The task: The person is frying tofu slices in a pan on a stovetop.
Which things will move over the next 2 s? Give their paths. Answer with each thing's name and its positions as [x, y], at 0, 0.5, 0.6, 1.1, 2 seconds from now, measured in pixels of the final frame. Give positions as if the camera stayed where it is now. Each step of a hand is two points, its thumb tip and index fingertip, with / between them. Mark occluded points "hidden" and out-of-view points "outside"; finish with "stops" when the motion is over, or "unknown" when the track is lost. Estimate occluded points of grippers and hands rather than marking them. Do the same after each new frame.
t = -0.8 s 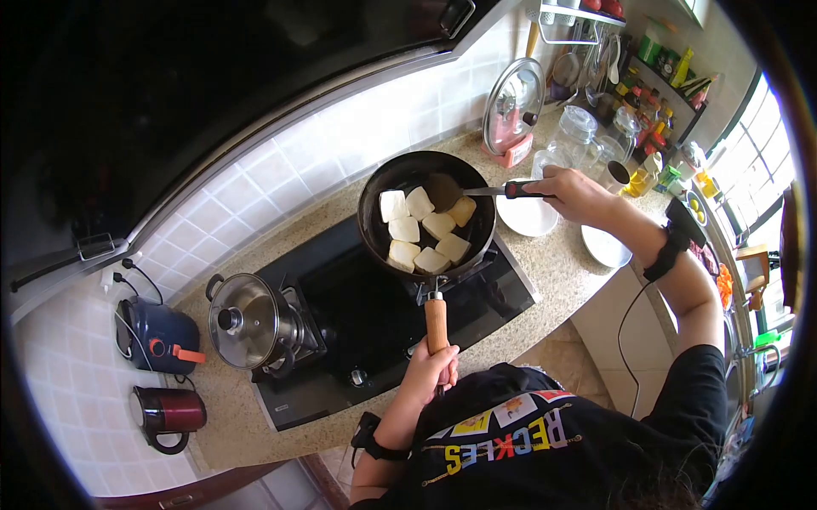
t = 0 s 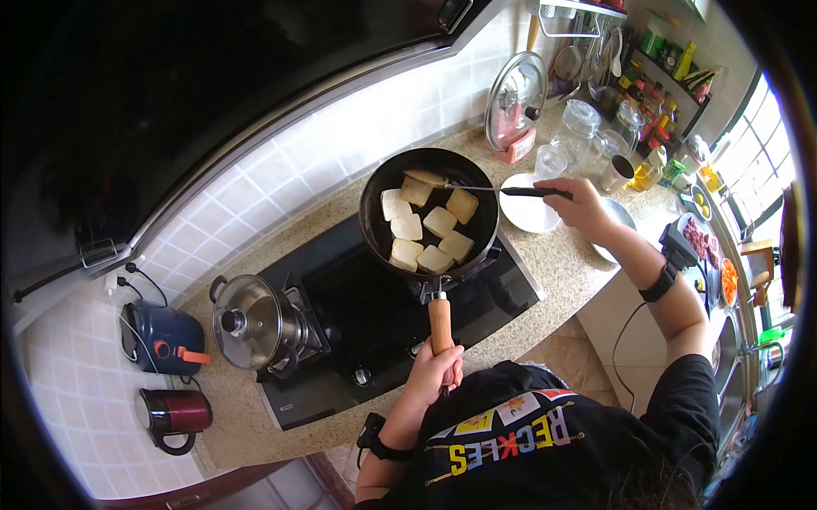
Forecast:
metal spatula with black handle: [489, 189] [482, 203] [481, 204] [497, 193] [490, 217]
right hand: [548, 199]/[538, 187] [551, 204]/[538, 198] [549, 209]/[536, 200] [573, 211]/[554, 196] [545, 191]/[526, 186]

